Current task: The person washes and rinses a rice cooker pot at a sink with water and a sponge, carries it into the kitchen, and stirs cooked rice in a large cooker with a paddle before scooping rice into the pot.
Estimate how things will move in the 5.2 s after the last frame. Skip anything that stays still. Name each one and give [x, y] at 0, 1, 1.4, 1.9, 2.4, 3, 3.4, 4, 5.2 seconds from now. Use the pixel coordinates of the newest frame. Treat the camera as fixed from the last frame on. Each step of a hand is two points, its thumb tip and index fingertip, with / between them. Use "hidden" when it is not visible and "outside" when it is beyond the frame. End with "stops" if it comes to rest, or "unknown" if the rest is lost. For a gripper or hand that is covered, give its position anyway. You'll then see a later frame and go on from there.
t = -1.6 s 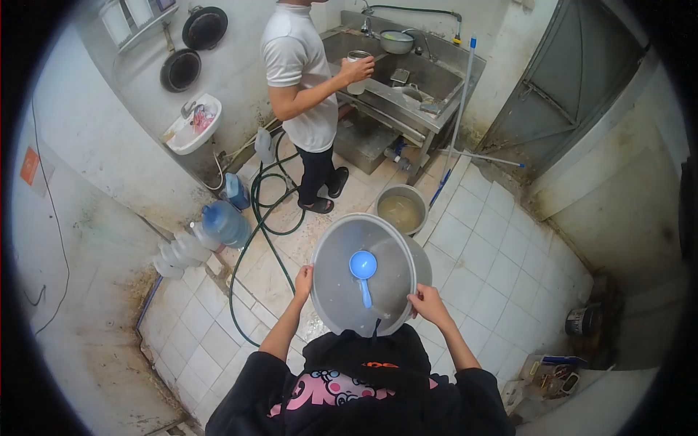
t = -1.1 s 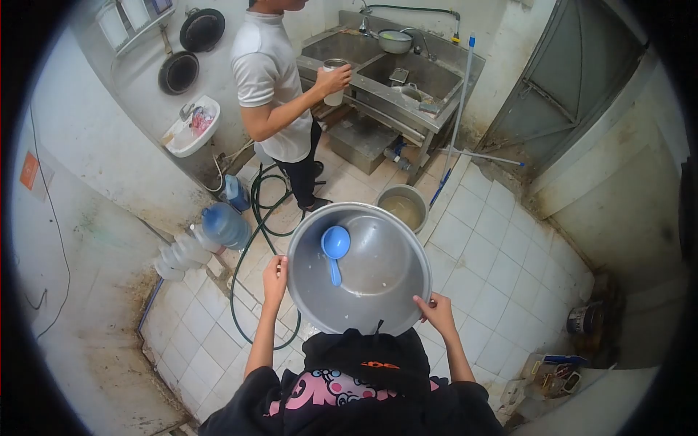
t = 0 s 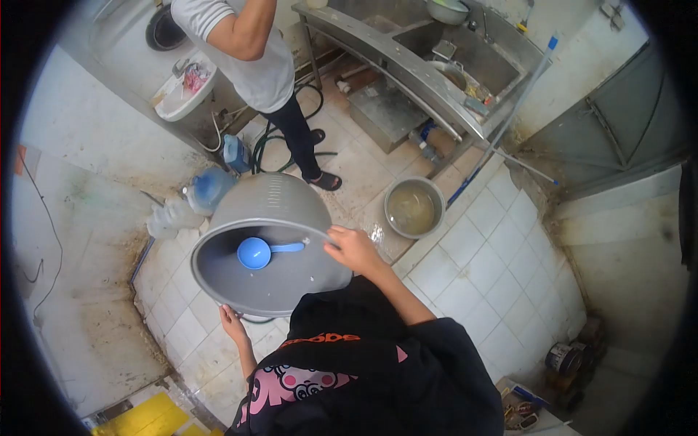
large grey rice cooker pot: [273, 253] [427, 51] [416, 9] outside [415, 1] outside outside outside [418, 0]
left hand: [224, 306]/[230, 305] [365, 27]/[362, 38] outside outside outside outside outside outside outside
right hand: [326, 249]/[330, 242] [491, 65]/[490, 68] [464, 20]/[463, 22] [455, 11]/[453, 15] [454, 7]/[454, 13] outside/[443, 5] [446, 8]/[447, 13] [448, 8]/[449, 15] [443, 14]/[444, 17]

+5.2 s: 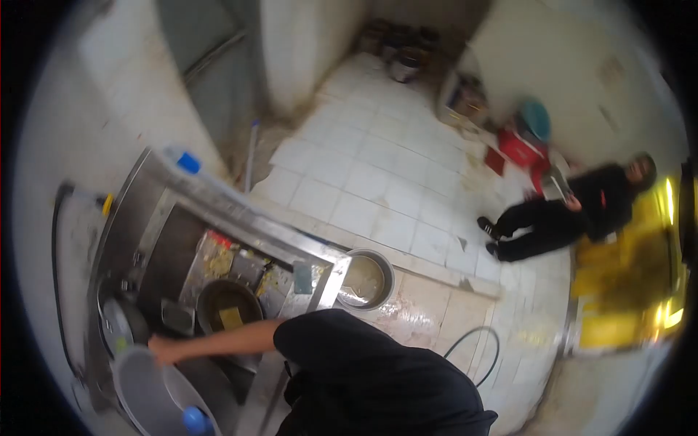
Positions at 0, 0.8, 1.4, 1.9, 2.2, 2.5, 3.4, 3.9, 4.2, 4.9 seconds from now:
large grey rice cooker pot: [169, 401] [170, 412] [157, 421] [153, 412] [156, 415] [160, 420] [172, 422] [170, 419] [169, 420] [171, 409]
blue plastic scoop and rice paddle: [196, 421] [196, 421] [196, 421] [196, 421] [196, 421] [196, 421] [196, 421] [207, 419] outside [156, 417]
chrome faucet with spray head: hidden [117, 416] [127, 384] [120, 358] [131, 371] [118, 401] stops
left hand: [155, 432]/[149, 432] outside [122, 384]/[118, 383] [118, 380]/[118, 382] [120, 380]/[121, 385] [129, 414]/[129, 413] outside stops
right hand: [161, 357]/[164, 354] [132, 367]/[126, 356] [123, 394]/[114, 384] [127, 390]/[117, 379] [129, 393]/[121, 380] [134, 393]/[127, 381] [142, 378]/[129, 372] [212, 418]/[207, 412] [167, 434]/[165, 430] [148, 414]/[146, 403]

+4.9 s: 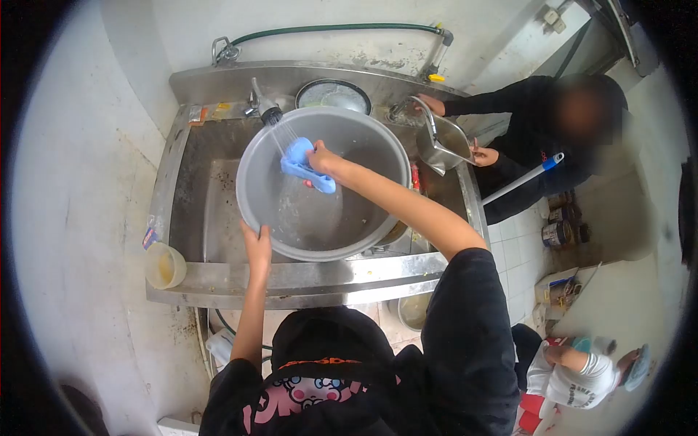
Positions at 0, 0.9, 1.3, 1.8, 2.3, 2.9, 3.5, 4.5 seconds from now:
large grey rice cooker pot: [324, 183] [319, 183] [321, 183] [321, 185] [316, 184] [323, 187] [298, 191] [290, 204]
blue plastic scoop and rice paddle: [303, 165] [290, 222] [286, 212] [273, 195] [289, 176] [303, 172] [345, 179] [348, 204]
left hand: [264, 226]/[243, 218] [264, 229]/[250, 216] [264, 227]/[249, 216] [264, 227]/[250, 215] [265, 228]/[247, 215] [263, 225]/[251, 213] [248, 228]/[238, 214] [248, 228]/[226, 211]
right hand: [302, 152]/[309, 149] [307, 218]/[305, 217] [312, 216]/[310, 210] [307, 204]/[301, 202] [319, 187]/[313, 178] [296, 162]/[295, 156] [320, 205]/[318, 198] [338, 232]/[338, 231]

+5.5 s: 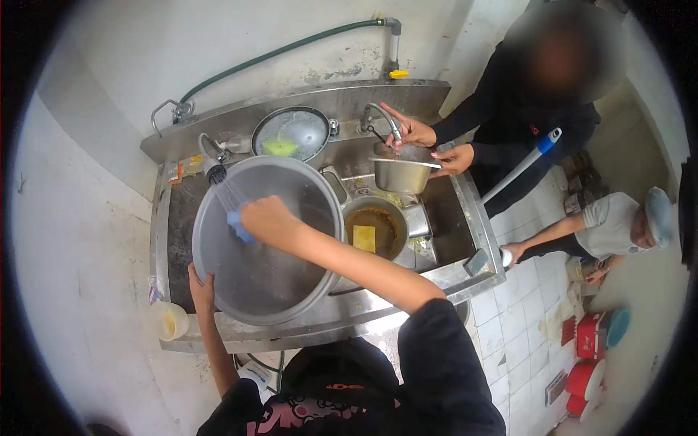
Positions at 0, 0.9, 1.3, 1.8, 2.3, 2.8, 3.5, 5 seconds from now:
large grey rice cooker pot: [268, 240] [266, 240] [265, 238] [262, 238] [268, 237] [270, 241] [260, 241] [246, 244]
blue plastic scoop and rice paddle: [239, 223] [485, 285] [476, 288] [477, 288] [475, 292] [442, 298] stops
left hand: [210, 275]/[198, 261] [206, 269]/[194, 258] [207, 268]/[193, 255] [207, 268]/[195, 256] [211, 271]/[202, 260] [211, 271]/[203, 262] [211, 274]/[200, 262] [195, 263]/[198, 261]
right hand: [254, 226]/[254, 221] [463, 300]/[475, 301] [449, 294]/[466, 297] [448, 295]/[458, 302] [442, 304]/[460, 309] [282, 252]/[282, 224] [224, 181]/[223, 194] [227, 282]/[224, 276]

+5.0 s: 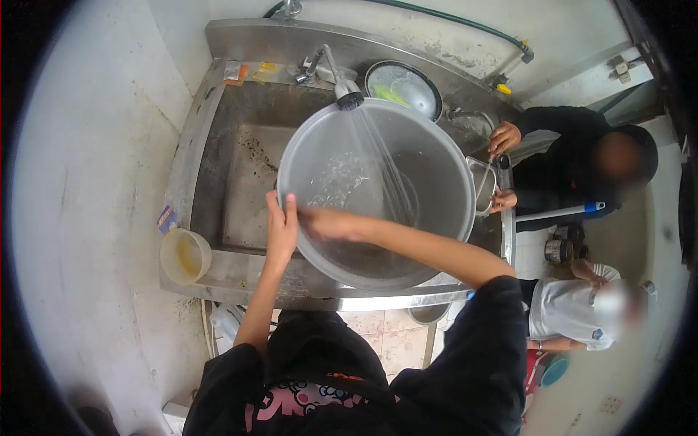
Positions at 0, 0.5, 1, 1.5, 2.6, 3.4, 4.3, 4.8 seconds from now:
left hand: [291, 197]/[284, 193] [295, 204]/[284, 194] [294, 208]/[284, 193] [293, 210]/[283, 194] [293, 210]/[283, 194] [292, 210]/[283, 195] [293, 207]/[282, 192] [288, 210]/[278, 196]
right hand: [312, 227]/[300, 218] [341, 200]/[314, 179] [410, 174]/[395, 159] [407, 181]/[395, 168] [415, 239]/[405, 220] [408, 241]/[408, 236] [365, 246]/[373, 218] [400, 264]/[409, 260]

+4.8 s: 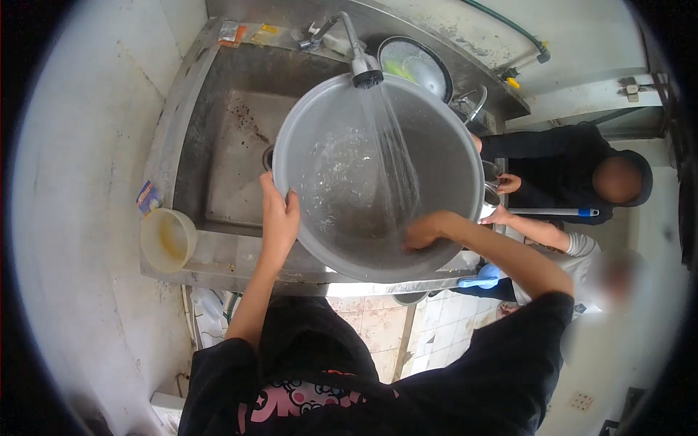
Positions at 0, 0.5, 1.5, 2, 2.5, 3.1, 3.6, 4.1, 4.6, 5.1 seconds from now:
large grey rice cooker pot: [378, 178] [373, 175] [394, 218] [428, 251] [422, 222] [410, 216] [442, 219] [431, 207] [427, 199] [431, 207]
green and red sponge: [399, 71] [399, 71] [399, 71] [399, 71] [399, 71] [399, 71] [399, 71] [395, 76] [430, 62] [431, 179]
left hand: [291, 191]/[280, 174] [280, 192]/[268, 178] [326, 243]/[331, 231] [326, 254]/[324, 234] [307, 215]/[287, 173] [384, 267]/[386, 250] [370, 231]/[377, 214] [371, 198]/[366, 160] [365, 197]/[361, 159] [368, 197]/[368, 160]
right hand: [404, 252]/[412, 247] [450, 247]/[450, 241] [280, 214]/[317, 146] [369, 282]/[397, 197] [487, 284]/[502, 272] [463, 294]/[461, 276] [467, 220]/[472, 208] [416, 88]/[416, 70] [442, 61]/[447, 55] [463, 186]/[464, 153]

